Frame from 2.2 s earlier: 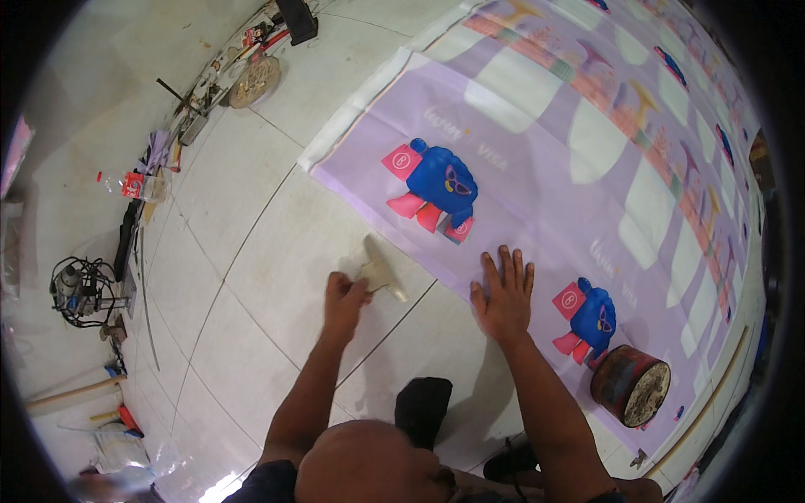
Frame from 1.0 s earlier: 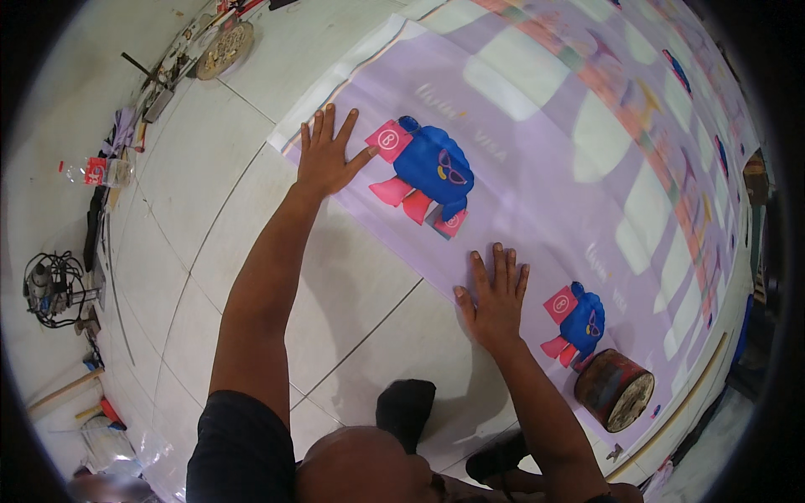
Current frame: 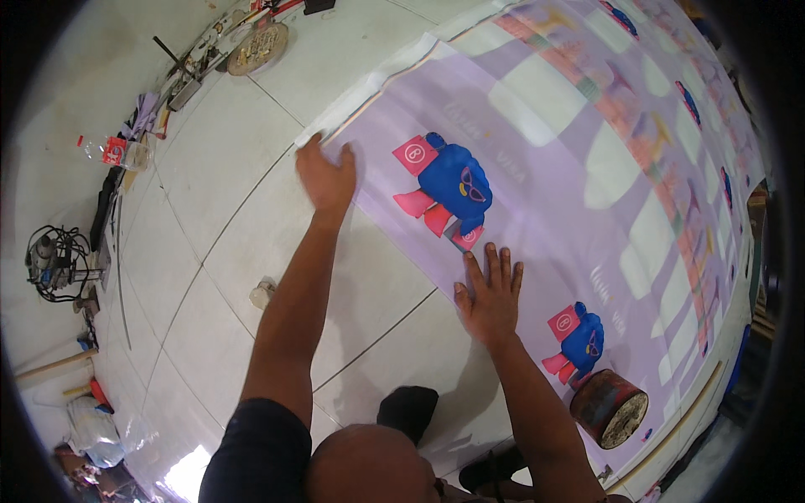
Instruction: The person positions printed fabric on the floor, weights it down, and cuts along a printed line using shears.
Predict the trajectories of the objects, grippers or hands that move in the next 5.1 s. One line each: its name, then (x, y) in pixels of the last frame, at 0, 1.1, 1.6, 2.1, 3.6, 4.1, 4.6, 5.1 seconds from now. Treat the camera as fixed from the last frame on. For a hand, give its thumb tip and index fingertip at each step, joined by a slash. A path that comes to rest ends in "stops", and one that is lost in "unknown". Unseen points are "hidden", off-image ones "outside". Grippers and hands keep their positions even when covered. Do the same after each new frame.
lilac printed fabric sheet: (591, 189) (584, 165) (617, 228) (618, 252) (600, 277) (604, 277) (606, 267) (608, 254)
left hand: (356, 152)/(324, 136) (356, 171)/(324, 167) (357, 161)/(346, 163) stops
right hand: (462, 287)/(473, 255) (465, 285)/(477, 254) (464, 284)/(474, 253) (470, 280)/(478, 250) (494, 341)/(499, 336) (493, 344)/(499, 342) (481, 312)/(489, 293) (460, 292)/(464, 271)

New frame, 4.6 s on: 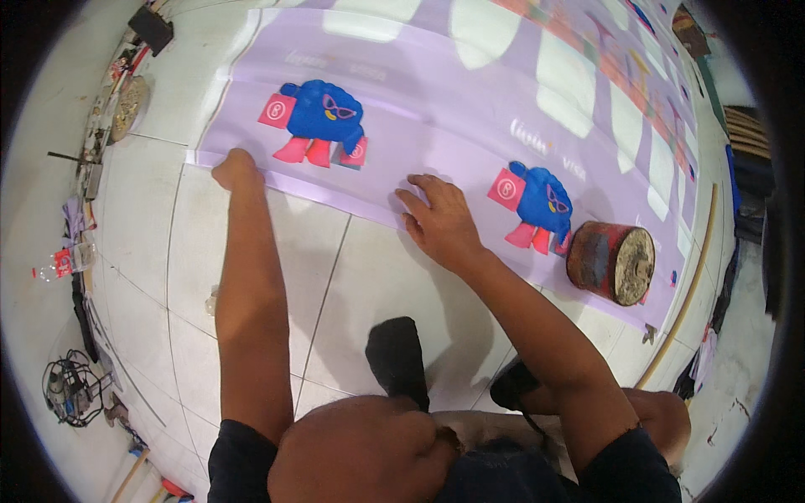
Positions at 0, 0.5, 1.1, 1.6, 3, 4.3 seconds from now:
large metal bulldog clip: (213, 301) (213, 301) (220, 304) (226, 308) (289, 186) (265, 183)
lilac printed fabric sheet: (503, 107) (491, 90) (485, 83) (485, 83) (485, 83) (476, 53)
left hand: (238, 152)/(232, 153) (235, 152)/(231, 157) (196, 181)/(195, 181) (226, 311)/(224, 307) (278, 194)/(284, 198) (231, 156)/(237, 170)
right hand: (408, 219)/(404, 196) (379, 211)/(372, 189) (374, 214)/(369, 188) (379, 214)/(373, 187) stops

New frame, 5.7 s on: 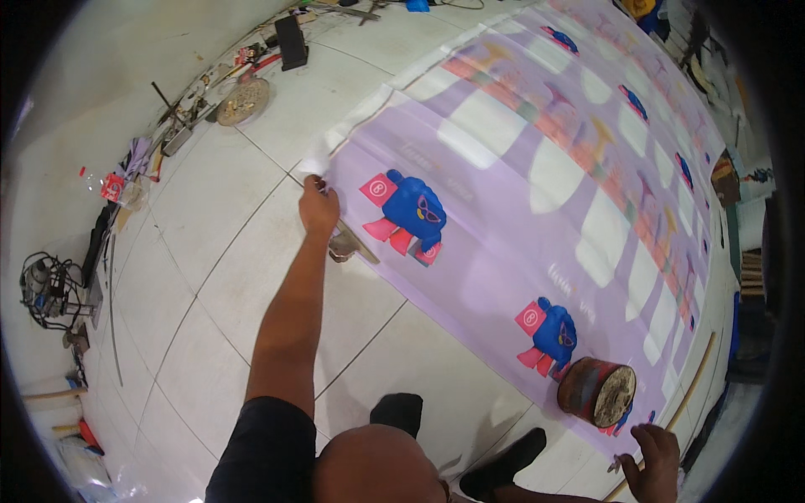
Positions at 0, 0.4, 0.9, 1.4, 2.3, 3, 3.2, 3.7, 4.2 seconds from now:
lilac printed fabric sheet: (566, 201) (568, 183) (625, 178) stops
left hand: (328, 190)/(318, 182) (305, 184)/(300, 178) (284, 204)/(270, 195) (299, 258)/(286, 240) (615, 234)/(603, 209) unknown
right hand: (628, 454)/(638, 425) (636, 447)/(647, 423) (625, 457)/(643, 426) (576, 464)/(570, 433) unknown

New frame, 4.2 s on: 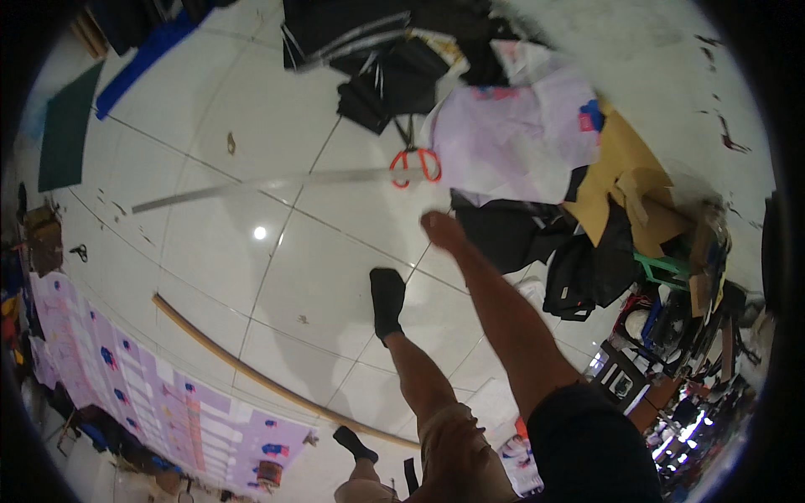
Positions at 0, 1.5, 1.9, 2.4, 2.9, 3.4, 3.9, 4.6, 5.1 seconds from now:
lilac printed fabric sheet: (157, 402) (157, 402) (157, 402) (157, 402) (157, 402) (157, 402) (157, 402) (157, 402) (143, 367)
red-handled shears: (413, 157) (357, 216) (131, 185) (40, 207) (19, 176) (24, 292) (24, 260) (27, 278) (27, 278)
left hand: (477, 449)/(477, 428) (344, 366)/(348, 364) (175, 459)/(185, 459) (159, 421)/(171, 415) (99, 383)/(117, 385) (24, 336)/(34, 331) (52, 339)/(59, 335) (124, 411)/(131, 412) (183, 379)/(196, 393)
right hand: (399, 225)/(404, 227) (382, 200)/(385, 233) (154, 172)/(170, 179) (52, 189)/(59, 169) (45, 171)/(44, 169) (30, 281)/(29, 273) (22, 251)/(23, 252) (54, 292)/(51, 293) (92, 310)/(91, 318)

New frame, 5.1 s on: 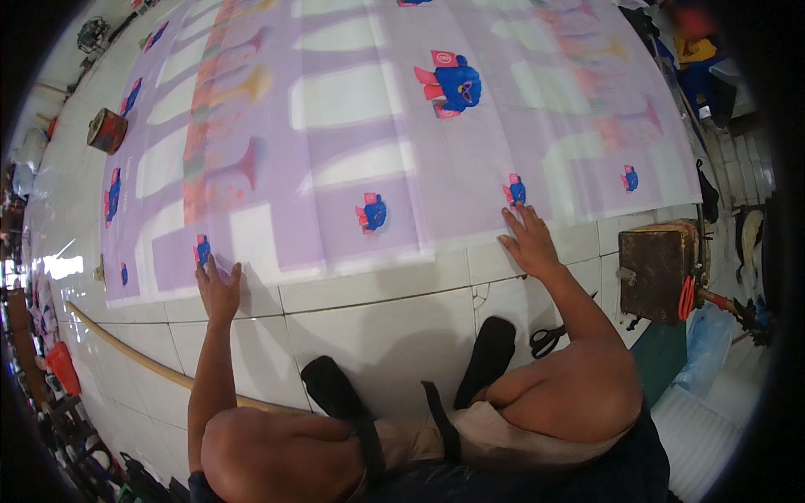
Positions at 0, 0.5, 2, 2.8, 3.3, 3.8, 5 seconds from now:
lilac printed fabric sheet: (377, 113) (388, 127) (365, 111) (335, 81) stops
long brown cardboard tube: (170, 375) (170, 375) (170, 375) (170, 375) (170, 375) (170, 375) (188, 202)
left hand: (234, 267)/(206, 256) (237, 278)/(209, 265) (255, 273)/(227, 256) (230, 314)/(202, 308) unknown
right hand: (501, 239)/(506, 210) (509, 244)/(515, 216) (513, 247)/(517, 220) (511, 248)/(515, 223) (516, 249)/(522, 224) (516, 249)/(522, 224) (510, 245)/(520, 221)

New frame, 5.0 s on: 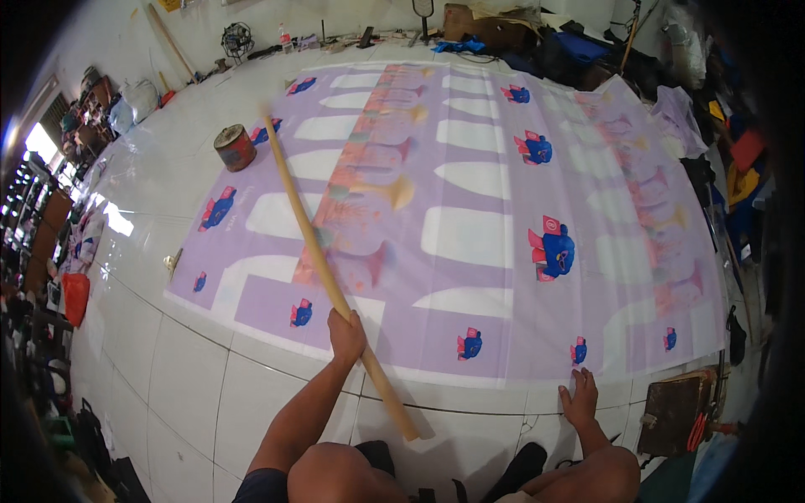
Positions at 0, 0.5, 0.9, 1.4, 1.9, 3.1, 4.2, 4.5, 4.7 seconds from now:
long brown cardboard tube: (322, 268) (331, 271) (331, 271) (340, 268) (340, 282) (555, 254) (515, 231) (556, 250) (482, 248)
left hand: (354, 314)/(343, 312) (306, 303)/(283, 289) (317, 308)/(291, 291) (315, 308)/(298, 298) (313, 309)/(298, 298) (274, 338)/(255, 338) (286, 340)/(268, 330) stops
right hand: (563, 391)/(577, 372) (565, 388)/(576, 374) (540, 343)/(542, 324) (370, 333)/(379, 302) (386, 364)/(393, 340) (555, 312)/(567, 303) (532, 298)/(543, 278) (554, 318)/(568, 300) (487, 325)/(500, 302)

